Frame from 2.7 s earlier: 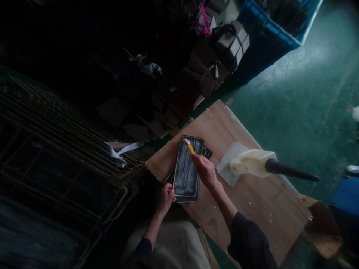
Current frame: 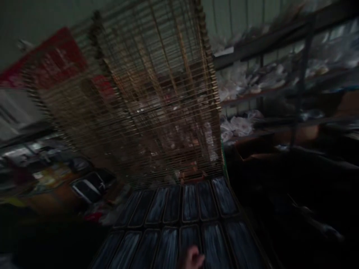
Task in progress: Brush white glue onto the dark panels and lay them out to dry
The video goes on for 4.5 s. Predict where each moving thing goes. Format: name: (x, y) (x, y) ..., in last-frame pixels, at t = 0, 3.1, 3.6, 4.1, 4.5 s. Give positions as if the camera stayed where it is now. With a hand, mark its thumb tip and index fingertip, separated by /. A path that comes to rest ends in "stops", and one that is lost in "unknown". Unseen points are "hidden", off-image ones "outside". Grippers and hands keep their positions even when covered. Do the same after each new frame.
left hand: (208, 256)/(202, 254) outside outside unknown

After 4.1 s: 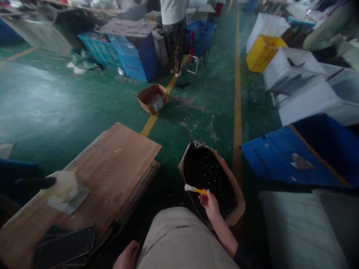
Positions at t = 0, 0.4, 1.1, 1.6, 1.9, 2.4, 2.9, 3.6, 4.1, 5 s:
yellow-handled brush: (200, 191) (218, 209) (212, 224) (219, 231) (217, 234) (217, 235) (218, 236) (216, 239) (217, 237) (218, 242)
left hand: (135, 247)/(140, 253) (172, 190)/(175, 190) (198, 180)/(197, 177) (206, 197)/(206, 192) (209, 202)/(207, 196) (211, 209)/(209, 202) (212, 208)/(211, 203) (215, 214)/(213, 204) (214, 208)/(211, 203) (216, 211)/(214, 205)
right hand: (207, 187)/(204, 189) (227, 215)/(225, 217) (219, 229)/(215, 230) (226, 235)/(222, 235) (224, 238)/(219, 239) (225, 241)/(220, 241) (225, 241)/(221, 242) (223, 244)/(217, 245) (224, 242)/(218, 245) (226, 248)/(221, 249)

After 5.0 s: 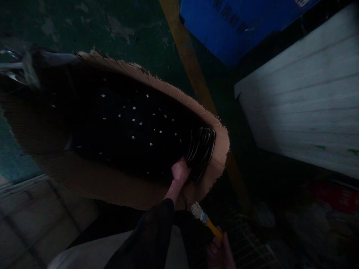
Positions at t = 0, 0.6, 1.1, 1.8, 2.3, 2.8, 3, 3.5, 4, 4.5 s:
yellow-handled brush: (209, 223) (205, 225) (267, 242) hidden hidden hidden hidden hidden hidden hidden
stack of dark studded panels: (196, 149) (183, 154) (121, 233) hidden hidden hidden hidden hidden hidden hidden
left hand: (190, 168)/(185, 161) (174, 171)/(167, 161) outside/(124, 220) unknown
right hand: (224, 233)/(216, 228) (223, 242)/(215, 230) outside/(275, 245) unknown

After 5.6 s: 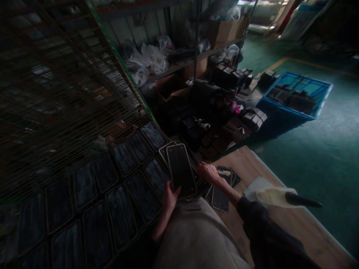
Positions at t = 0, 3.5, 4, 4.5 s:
yellow-handled brush: (219, 172) (274, 203) (279, 203) (283, 216)
right hand: (198, 170)/(200, 171) (271, 200)/(268, 201) (280, 202)/(278, 202) (289, 211)/(290, 216)

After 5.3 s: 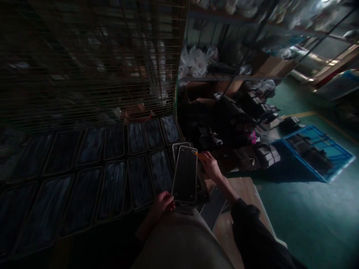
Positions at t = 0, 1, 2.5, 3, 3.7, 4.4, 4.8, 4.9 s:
yellow-handled brush: (199, 155) (190, 184) (187, 194) (196, 160) (197, 156) (197, 169) (191, 191) (190, 182)
right hand: (201, 158)/(197, 156) (193, 183)/(191, 182) (189, 196)/(185, 197) (198, 162)/(195, 161) (200, 162)/(195, 159) (199, 172)/(197, 171) (192, 191)/(187, 190) (192, 186)/(187, 185)

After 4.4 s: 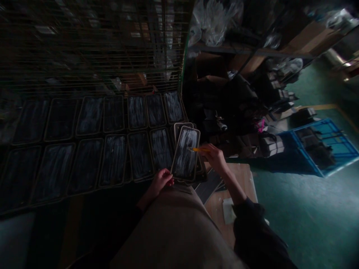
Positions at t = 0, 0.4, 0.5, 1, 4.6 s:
yellow-handled brush: (199, 149) (191, 170) (191, 162) (199, 173) (174, 144)
left hand: (175, 174)/(170, 176) (174, 174)/(170, 175) (174, 174)/(171, 175) (175, 175)/(172, 175) (107, 149)/(107, 150)
right hand: (201, 153)/(199, 152) (192, 171)/(186, 169) (193, 166)/(187, 164) (202, 173)/(199, 172) (173, 145)/(184, 142)

